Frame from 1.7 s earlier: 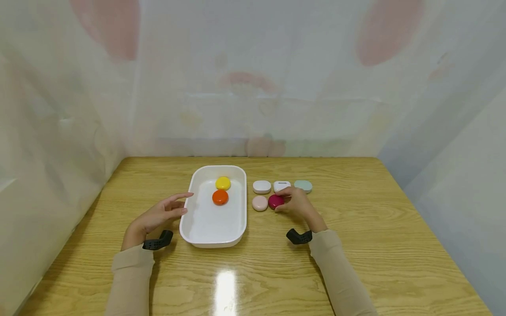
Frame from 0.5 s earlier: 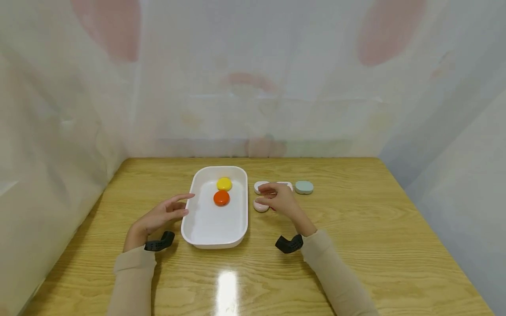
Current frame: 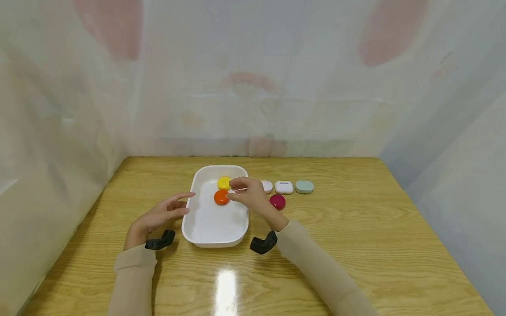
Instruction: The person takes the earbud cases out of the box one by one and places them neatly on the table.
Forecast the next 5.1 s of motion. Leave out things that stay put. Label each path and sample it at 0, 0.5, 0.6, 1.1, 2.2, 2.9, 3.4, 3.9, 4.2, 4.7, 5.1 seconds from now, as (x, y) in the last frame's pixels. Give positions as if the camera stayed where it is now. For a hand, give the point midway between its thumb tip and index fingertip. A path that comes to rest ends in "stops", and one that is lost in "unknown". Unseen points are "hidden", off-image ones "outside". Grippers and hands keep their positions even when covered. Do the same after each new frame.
round orange earbud case: (221, 197) (221, 197) (221, 197) (221, 198) (219, 191) (235, 188) (253, 194) (269, 194) (277, 194) (289, 197) (295, 201)
right hand: (226, 190) (218, 188) (218, 191) (218, 197) (216, 193) (232, 189) (251, 195) (268, 195) (277, 195) (289, 198) (294, 201)

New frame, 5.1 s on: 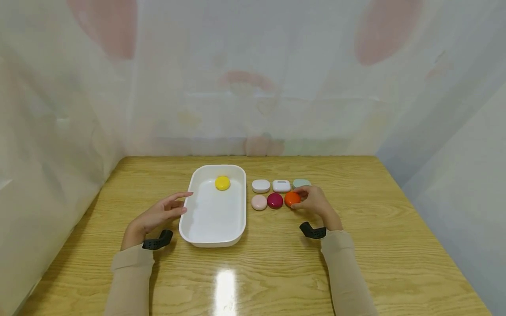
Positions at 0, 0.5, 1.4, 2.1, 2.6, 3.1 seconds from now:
right hand: (291, 200) (290, 202) (276, 191) (226, 185) (214, 179) (219, 182)

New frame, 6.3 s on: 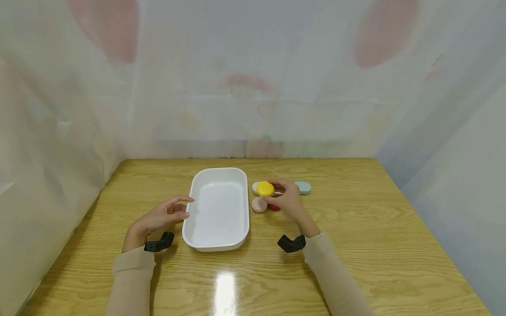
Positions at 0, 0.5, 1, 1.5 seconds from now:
round yellow earbud case: (265, 190) (286, 190) (303, 193) (308, 198)
right hand: (264, 189) (285, 191) (304, 194) (308, 199)

